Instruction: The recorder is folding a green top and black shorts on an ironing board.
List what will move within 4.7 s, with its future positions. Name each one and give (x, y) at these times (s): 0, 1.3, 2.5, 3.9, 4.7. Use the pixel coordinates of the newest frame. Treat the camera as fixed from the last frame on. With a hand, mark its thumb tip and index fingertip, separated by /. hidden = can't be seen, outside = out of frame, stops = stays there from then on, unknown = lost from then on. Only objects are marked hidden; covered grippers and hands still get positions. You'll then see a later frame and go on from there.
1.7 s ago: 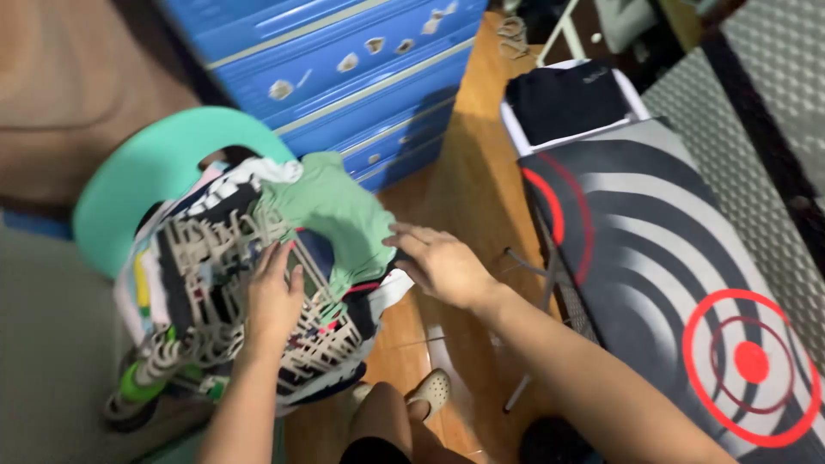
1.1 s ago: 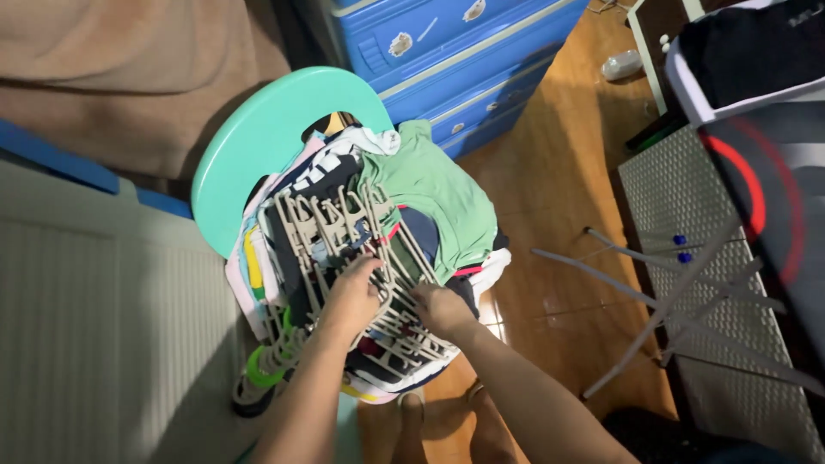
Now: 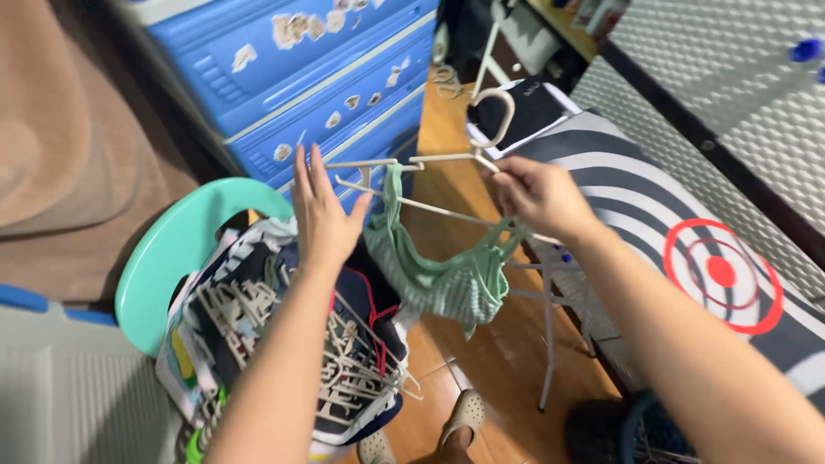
green camisole top with gingham lining: (441, 273) outside (697, 298) (700, 328) (716, 344)
white plastic hanger: (445, 184) outside outside outside hidden
left hand: (367, 194)/(310, 146) outside (769, 367)/(803, 369) outside (736, 407)/(783, 393)
right hand: (497, 176)/(486, 175) outside outside outside outside

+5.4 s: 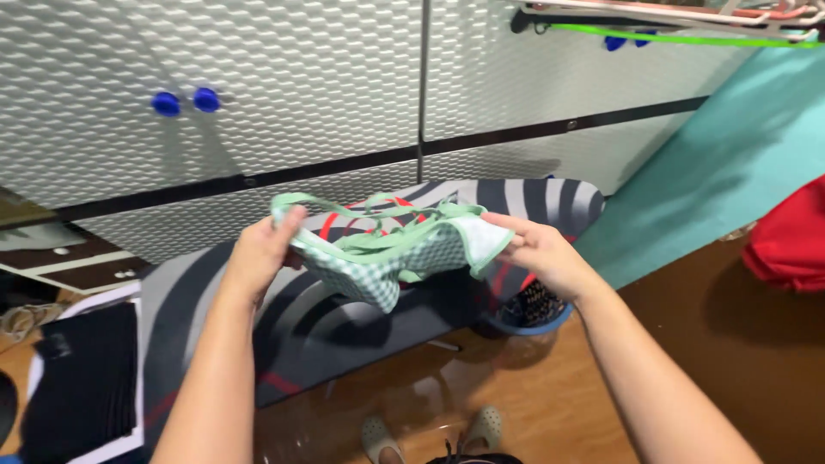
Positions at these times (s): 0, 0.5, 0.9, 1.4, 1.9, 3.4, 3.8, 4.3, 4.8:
green camisole top with gingham lining: (393, 251) (354, 264) (342, 275) (329, 275) (324, 274) (313, 244) (319, 240) (347, 246) (380, 235)
left hand: (286, 212)/(298, 233) (233, 246)/(249, 233) (182, 238)/(204, 242) (311, 291)/(313, 285) (249, 276)/(260, 267) (373, 265)/(377, 251) (402, 246)/(389, 226) (351, 185)/(359, 199) (331, 179)/(351, 179)
right hand: (501, 248)/(484, 216) (452, 194)/(440, 189) (456, 193)/(445, 202) (386, 265)/(377, 271) (408, 239)/(400, 232) (406, 215)/(407, 209) (418, 218)/(402, 211) (414, 236)/(424, 224) (418, 223)/(403, 201)

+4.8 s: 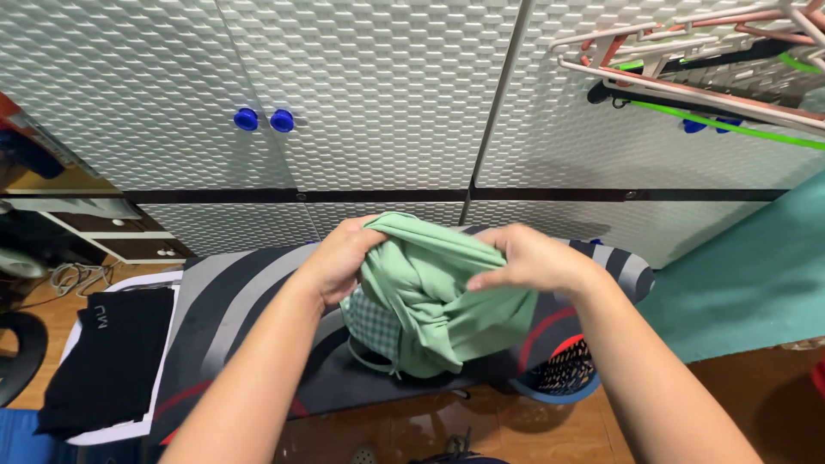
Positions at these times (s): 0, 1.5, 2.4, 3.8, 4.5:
green camisole top with gingham lining: (432, 294) (399, 299) (395, 306) (364, 294) (383, 292)
left hand: (394, 230)/(411, 230) (371, 270)/(380, 255) (370, 255)/(380, 229) (296, 262)/(345, 253) (310, 272)/(327, 257)
right hand: (472, 288)/(458, 259) (455, 246)/(458, 218) (448, 240)/(445, 238) (391, 321)/(381, 297) (474, 223)/(465, 226)

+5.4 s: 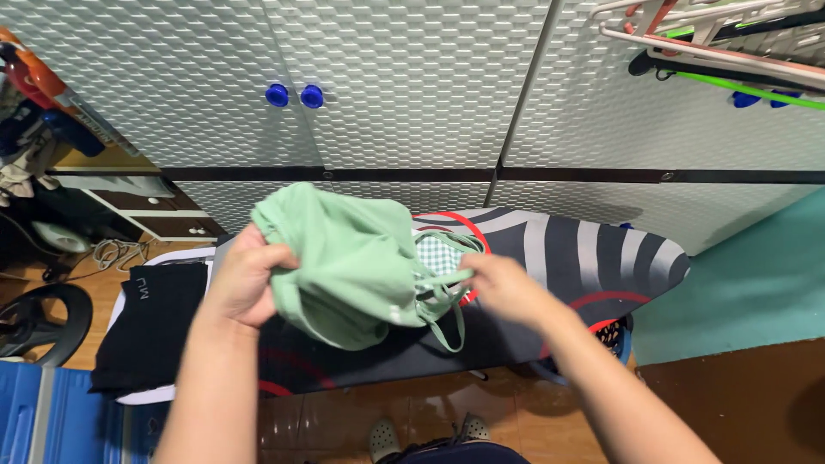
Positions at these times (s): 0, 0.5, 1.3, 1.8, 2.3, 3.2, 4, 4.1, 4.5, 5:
green camisole top with gingham lining: (361, 268) (342, 286) (350, 251) (381, 231) (395, 281) (406, 293) (440, 276) (444, 279) (436, 282) (388, 325)
left hand: (293, 258)/(303, 204) (283, 273)/(294, 255) (236, 221)/(255, 224) (235, 156)/(274, 160) (358, 326)/(360, 327) (425, 233)/(444, 215) (387, 200)/(387, 195) (366, 196)/(367, 191) (310, 195)/(320, 199) (306, 287)/(299, 282)
right hand: (471, 281)/(463, 278) (403, 290)/(395, 282) (440, 191)/(453, 178) (476, 124)/(470, 105) (457, 350)/(470, 338) (493, 296)/(496, 293) (541, 262)/(520, 250) (545, 258)/(525, 244) (557, 228)/(523, 216) (503, 266)/(505, 273)

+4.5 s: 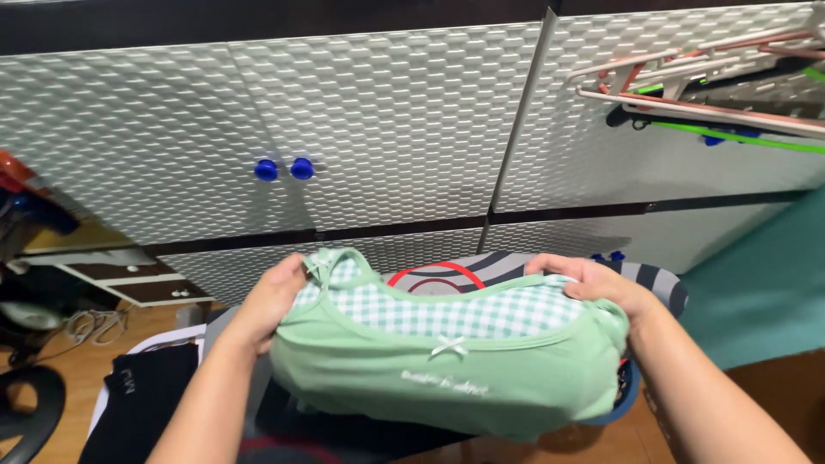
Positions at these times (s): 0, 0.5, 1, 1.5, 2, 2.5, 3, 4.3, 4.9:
green camisole top with gingham lining: (445, 351) (395, 385) (401, 374) (385, 372) (391, 376) (380, 365) (383, 368) (402, 265) (399, 264)
left hand: (306, 263)/(317, 266) (305, 351)/(297, 345) (336, 298)/(324, 303) (269, 309)/(278, 302) (319, 297)/(310, 298) (274, 260)/(298, 257) (292, 305)/(306, 291) (202, 97)/(217, 103) (216, 108)/(230, 112)
right hand: (566, 290)/(528, 273) (508, 311)/(510, 317) (478, 254)/(472, 265) (495, 277)/(492, 269) (442, 254)/(448, 249) (458, 266)/(454, 271) (409, 247)/(423, 257) (614, 35)/(585, 48) (594, 78)/(585, 70)

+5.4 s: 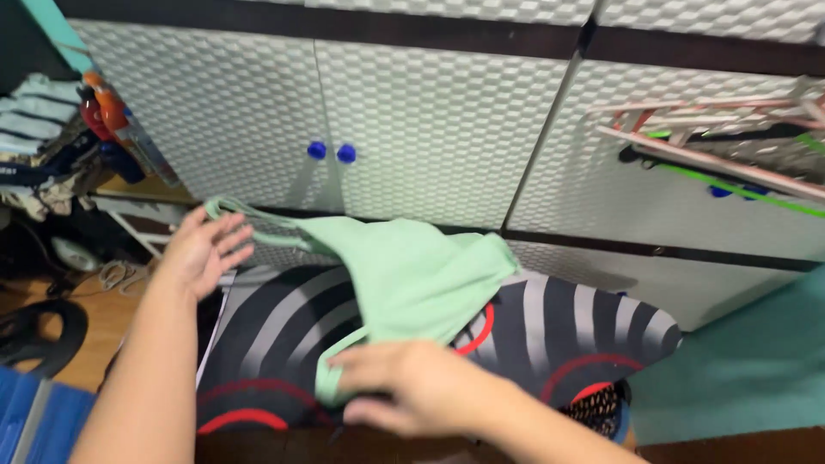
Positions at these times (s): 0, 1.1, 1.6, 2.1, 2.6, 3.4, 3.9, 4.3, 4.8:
green camisole top with gingham lining: (410, 281) (404, 282) (409, 310) (392, 329) (386, 322) (386, 308) (377, 342) (372, 286) (363, 286)
left hand: (225, 217)/(220, 207) (342, 341)/(346, 345) (333, 339)/(328, 340) (327, 348)/(320, 348) (329, 252)/(329, 249) (337, 327)/(327, 302) (309, 385)/(323, 388) (279, 294)/(305, 299) (325, 307)/(319, 309)
right hand: (356, 417)/(343, 392) (539, 268)/(533, 266) (524, 340)/(511, 340) (472, 312)/(468, 315) (434, 247)/(443, 250) (485, 319)/(484, 309) (513, 396)/(467, 375) (440, 265)/(436, 262) (417, 288)/(423, 288)

